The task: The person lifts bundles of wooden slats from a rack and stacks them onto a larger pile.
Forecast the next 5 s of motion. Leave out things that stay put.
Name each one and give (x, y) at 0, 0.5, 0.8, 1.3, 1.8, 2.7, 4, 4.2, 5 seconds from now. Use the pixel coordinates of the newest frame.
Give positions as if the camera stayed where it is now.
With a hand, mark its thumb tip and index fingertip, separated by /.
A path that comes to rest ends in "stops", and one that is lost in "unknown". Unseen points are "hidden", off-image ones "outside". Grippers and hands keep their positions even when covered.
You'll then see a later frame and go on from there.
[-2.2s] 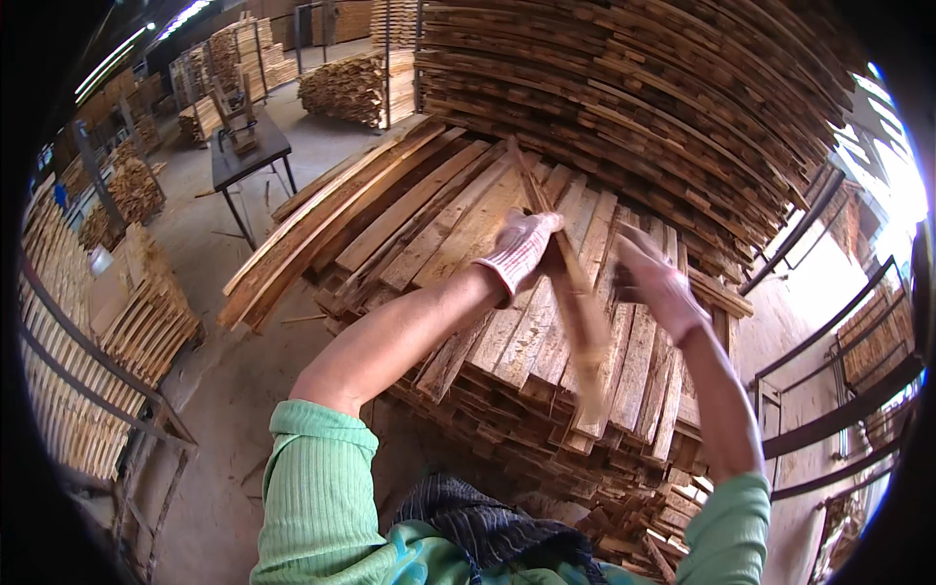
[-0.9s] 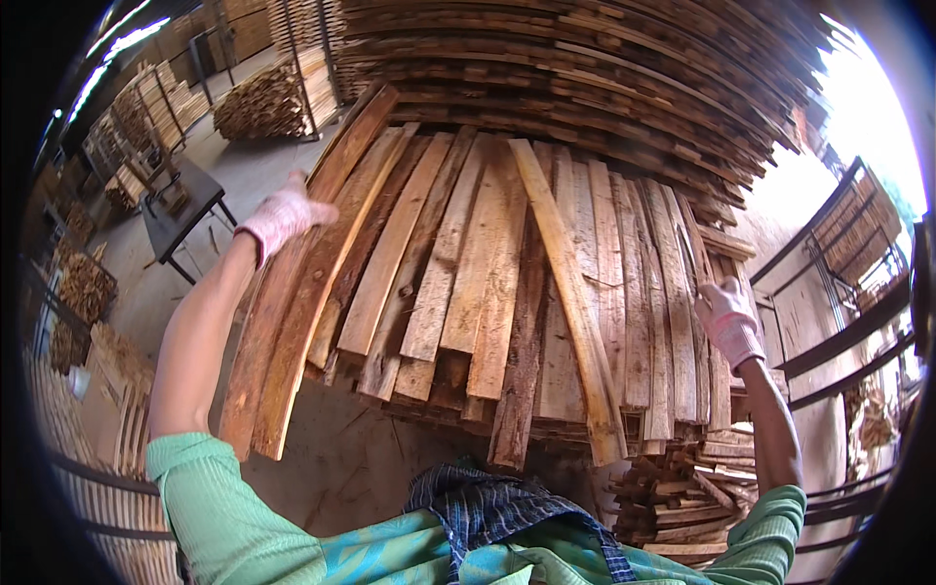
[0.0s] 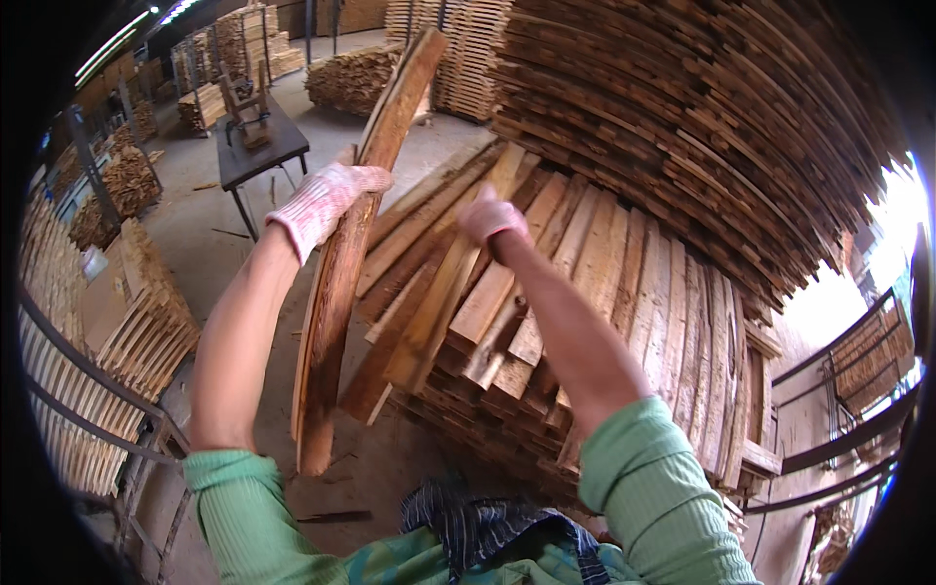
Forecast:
bunch of long reddish-brown slats: (351, 234) (235, 335) (366, 428) (506, 484) (483, 421) (434, 376) (534, 268) stops
pair of yellow-brown slats: (446, 285) (524, 257) (606, 252) (595, 254) (591, 170) (573, 183) stops
left hand: (385, 180)/(360, 155) (230, 317)/(247, 307) (326, 411)/(347, 412) (490, 460)/(515, 468) (511, 414)/(516, 418) (451, 364)/(467, 370) (654, 480)/(650, 437) (644, 545)/(650, 524) outside
right hand: (471, 213)/(490, 190) (496, 215)/(486, 187) (611, 281)/(592, 234) (624, 301)/(617, 260) (606, 193)/(584, 165) (518, 276)/(494, 248) (638, 331)/(637, 302) (740, 487)/(768, 470) outside

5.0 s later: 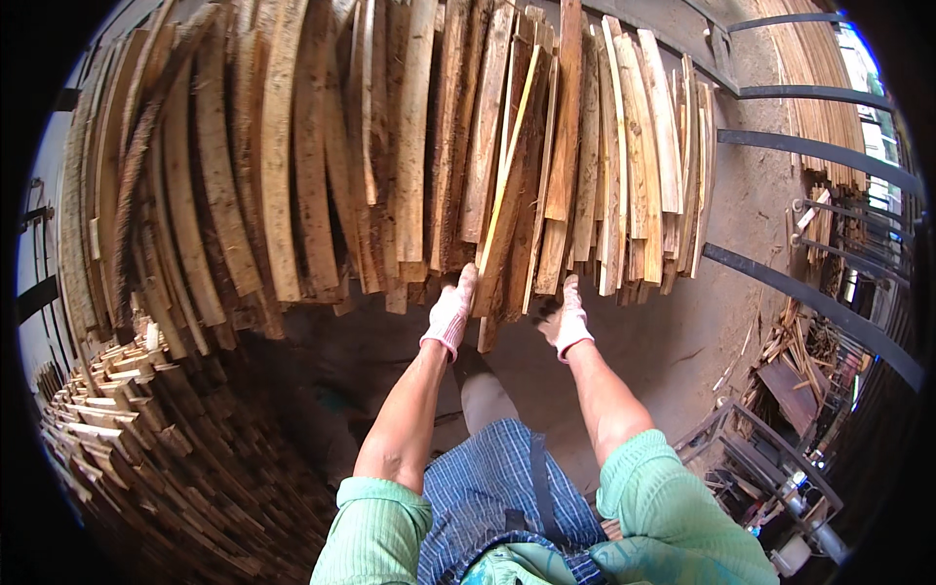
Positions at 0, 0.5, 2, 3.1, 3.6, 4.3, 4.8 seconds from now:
bundle of mixed wooden slats: (524, 168) (523, 174) (559, 255) hidden hidden hidden hidden
left hand: (473, 270)/(453, 287) (503, 291)/(446, 295) (547, 331)/(496, 310) unknown
right hand: (547, 283)/(560, 292) (546, 290)/(531, 300) (602, 291)/(564, 285) unknown

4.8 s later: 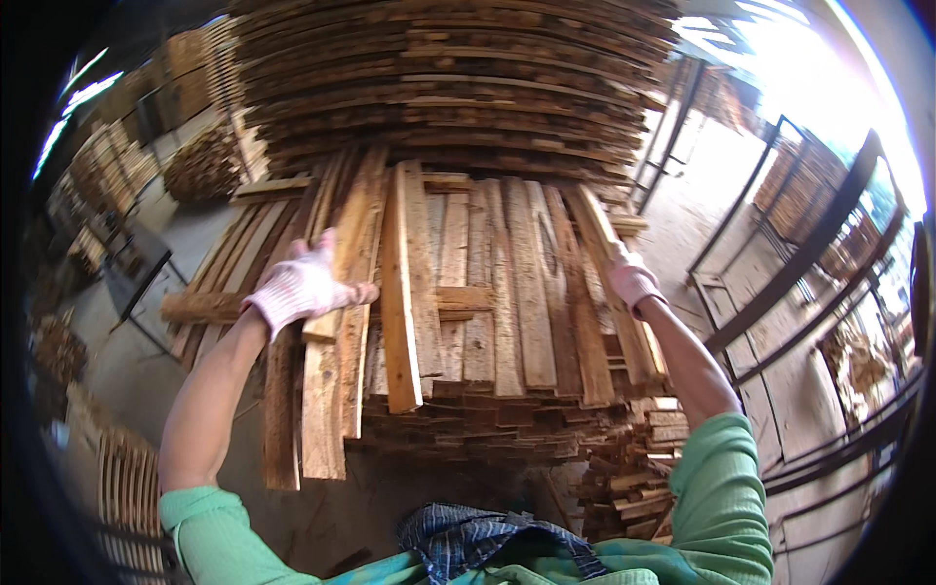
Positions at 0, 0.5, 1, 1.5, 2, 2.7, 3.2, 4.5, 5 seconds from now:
pair of tan wooden slats: (614, 278) (595, 288) (571, 293) stops
pair of light wooden slats: (409, 278) (409, 278) (409, 278) (546, 256) (604, 289) (587, 300) (608, 276) (619, 298) (619, 298)
long wide wooden slat: (336, 322) (336, 322) (336, 322) (336, 322) (336, 322) (336, 322) (336, 322) (634, 286) (659, 307)
pair of thin yellow slats: (348, 241) (309, 237) (299, 245) (296, 242) (317, 242) (303, 256) (240, 276) (276, 255) (337, 240)
left hand: (361, 294)/(315, 233) (294, 278)/(284, 243) (338, 262)/(294, 226) (328, 263)/(292, 231) (345, 268)/(313, 233) (329, 275)/(299, 236) (256, 280)/(249, 233) (281, 288)/(266, 245) (354, 281)/(321, 221)
right hand: (602, 267)/(610, 250) (595, 278)/(581, 268) (420, 257)/(432, 221) (533, 269)/(556, 211) (601, 282)/(614, 264) (567, 265)/(568, 244) (589, 251)/(585, 239) (603, 274)/(611, 223) (639, 306)/(643, 267)

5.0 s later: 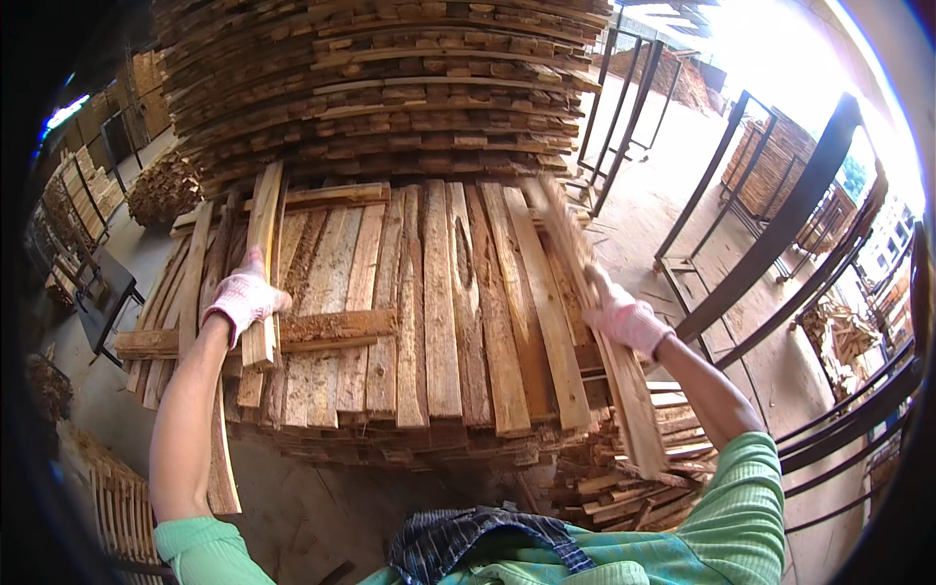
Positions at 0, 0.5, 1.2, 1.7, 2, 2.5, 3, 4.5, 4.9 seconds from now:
long wide wooden slat: (603, 314) (584, 333) (527, 349) (332, 330) (332, 330) (332, 330) (332, 330) (618, 280) (624, 309)
pair of thin yellow slats: (263, 263) (258, 249) (161, 321) (135, 333) (137, 319) (134, 298) (327, 274) (217, 340) (233, 287)
dark bark-covered slat: (274, 260) (274, 260) (274, 260) (328, 261) (238, 293) (236, 270) (620, 304) (601, 324) (601, 324)
short tan wooden slat: (193, 278) (193, 278) (193, 278) (193, 278) (193, 278) (262, 338) (645, 327) hidden hidden
long brown wooden slat: (215, 373) (215, 373) (215, 373) (215, 373) (215, 373) (215, 373) (215, 373) (224, 320) (210, 293)
left hand: (280, 304)/(249, 245) (276, 257)/(248, 211) (173, 339)/(154, 283) (143, 346)/(126, 300) (142, 325)/(129, 293) (127, 325)/(118, 291) (319, 330)/(310, 250) (243, 272)/(235, 230) (248, 272)/(234, 227)
right hand: (587, 311)/(592, 266) (543, 277)/(552, 247) (491, 292)/(497, 260) (294, 251)/(291, 209) (205, 270)/(223, 245) (197, 231)/(212, 207) (609, 271)/(601, 258) (608, 271)/(609, 249) (594, 258)/(587, 246)

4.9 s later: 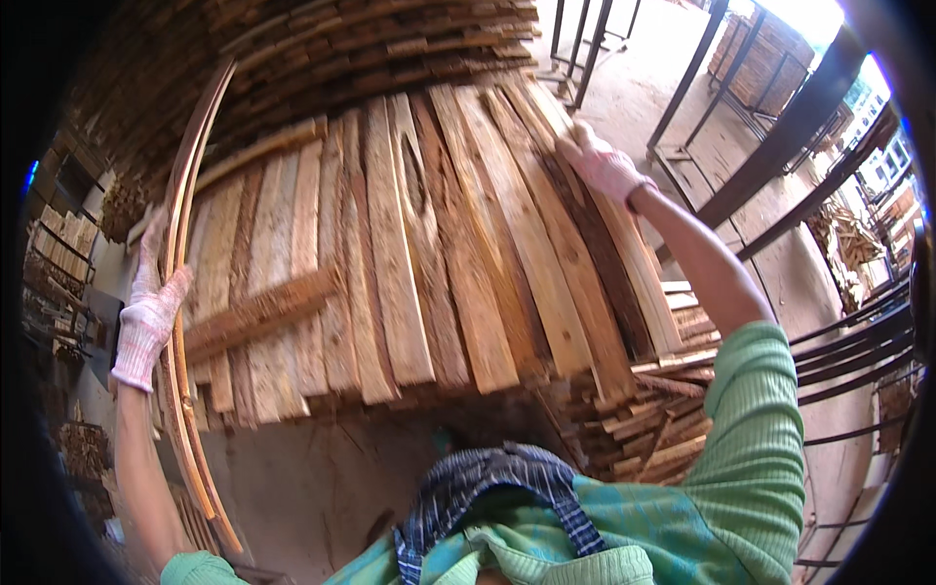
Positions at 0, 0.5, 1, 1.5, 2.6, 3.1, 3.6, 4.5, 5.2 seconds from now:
long wide wooden slat: (614, 219) (626, 238) (610, 207) (618, 188) hidden hidden hidden hidden hidden
pair of thin yellow slats: (175, 292) (522, 435) (501, 424) (378, 59) hidden hidden hidden hidden hidden
long brown wooden slat: (170, 300) (548, 424) (543, 379) (435, 31) hidden hidden hidden hidden hidden
pale flat wooden slat: hidden hidden hidden hidden (658, 308) (658, 308) (649, 284) (712, 331) (677, 350)
narrow golden wooden slat: hidden hidden hidden hidden (647, 472) (647, 472) (627, 454) (659, 467) (635, 494)
left hand: (184, 272)/(161, 230) (532, 450)/(503, 419) (507, 386)/(555, 379) (369, 97)/(430, 49) (581, 172)/(594, 160) (648, 410)/(676, 393) (594, 295)/(602, 281) (676, 357)/(684, 338) (641, 394)/(634, 369)
right hand: (573, 154)/(564, 141) (549, 139)/(561, 135) (549, 124)/(556, 113) (561, 142)/(570, 140) (622, 287)/(662, 278) (608, 486)/(609, 482) (609, 488)/(621, 488) (644, 472)/(652, 482) (630, 492)/(624, 497)

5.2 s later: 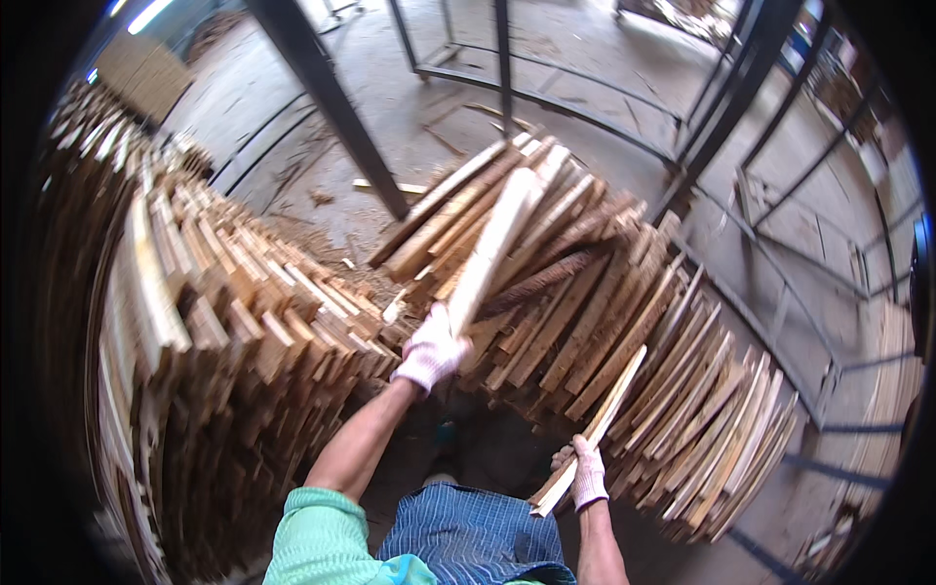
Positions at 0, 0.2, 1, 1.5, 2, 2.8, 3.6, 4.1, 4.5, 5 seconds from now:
pale flat wooden slat: (490, 249) (504, 329) (149, 377) (147, 395) (119, 403) hidden hidden hidden hidden hidden
narrow golden wooden slat: (592, 431) (601, 434) (324, 246) (106, 324) hidden hidden hidden hidden hidden hidden
bundle of pale wooden slats: (702, 424) (702, 424) (702, 424) (702, 424) (702, 424) (729, 459) (717, 454) (696, 459) (666, 463) (633, 526)
left hand: (469, 341)/(443, 316) (422, 458)/(413, 405) (150, 497)/(124, 453) (148, 498)/(124, 470) (146, 540)/(122, 526) (672, 511)/(665, 515) (680, 502)/(667, 506) (649, 502)/(629, 491) (626, 503)/(616, 469) (628, 555)/(609, 525)
right hand: (579, 437)/(580, 442) (584, 438)/(587, 441) (265, 485)/(268, 349) (94, 378)/(88, 323) (86, 416)/(65, 374) (729, 492)/(735, 490) (715, 485)/(727, 487) (678, 501)/(688, 499) (660, 501)/(645, 491) (644, 547)/(624, 535)

